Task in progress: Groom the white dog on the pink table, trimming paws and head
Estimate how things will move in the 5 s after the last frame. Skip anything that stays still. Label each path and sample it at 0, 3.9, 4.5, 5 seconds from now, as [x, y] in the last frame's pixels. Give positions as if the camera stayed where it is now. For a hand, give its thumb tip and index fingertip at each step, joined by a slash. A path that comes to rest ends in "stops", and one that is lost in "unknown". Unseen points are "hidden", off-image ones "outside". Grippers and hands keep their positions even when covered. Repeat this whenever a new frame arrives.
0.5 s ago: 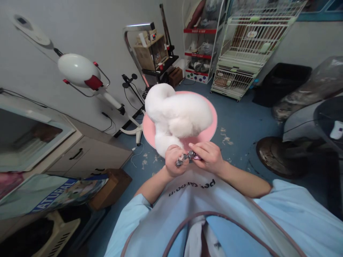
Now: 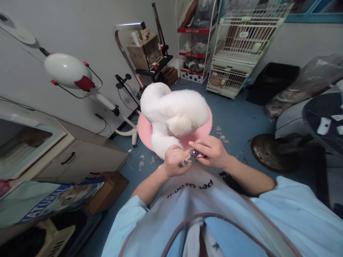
white and black electric trimmer: [324, 126] [231, 128] [236, 125] [224, 114]
small pink-handled nail clippers: [195, 154] [319, 120] stops
fluffy white dog: [169, 114] hidden [151, 113] [152, 115]
right hand: [196, 152]/[188, 143] [232, 119]/[229, 124] [224, 126]/[227, 113] [223, 120]/[218, 111]

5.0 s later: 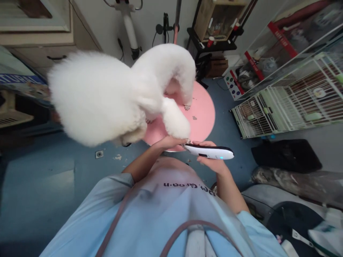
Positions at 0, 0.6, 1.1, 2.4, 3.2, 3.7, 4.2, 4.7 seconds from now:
white and black electric trimmer: [210, 151] [211, 163] [206, 167] [210, 158] [204, 159] [197, 159] [182, 144] [192, 163]
fluffy white dog: [137, 89] [135, 90] [131, 90] hidden [134, 87] [135, 87] [135, 85] [147, 88]
right hand: [197, 159]/[201, 146] [195, 163]/[209, 153] [192, 162]/[202, 157] [195, 160]/[202, 150] [191, 159]/[204, 151] [186, 160]/[193, 152] [178, 154]/[178, 149] [191, 166]/[189, 160]

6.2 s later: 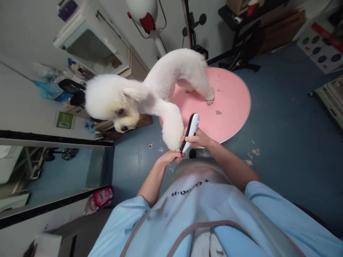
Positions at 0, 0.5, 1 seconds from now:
white and black electric trimmer: [190, 133] [207, 141] [205, 143]
left hand: [181, 158]/[181, 156] [185, 154]/[184, 153] [186, 154]/[184, 155]
right hand: [184, 140]/[185, 136] [198, 142]/[199, 140] [199, 141]/[198, 141]

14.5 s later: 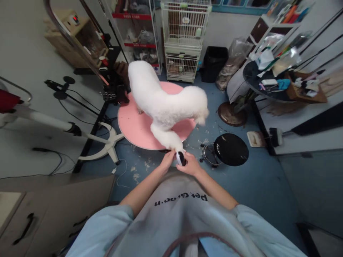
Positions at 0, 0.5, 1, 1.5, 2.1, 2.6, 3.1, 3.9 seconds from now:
white and black electric trimmer: [181, 158] [191, 169] [209, 146] [206, 141] [200, 139] [201, 142] [206, 145] [205, 143]
right hand: [178, 166]/[179, 163] [193, 170]/[189, 165] [209, 148]/[204, 145] [208, 147]/[202, 143] [204, 145]/[199, 144] [204, 147]/[200, 147] [208, 149]/[203, 147] [207, 146]/[202, 143]

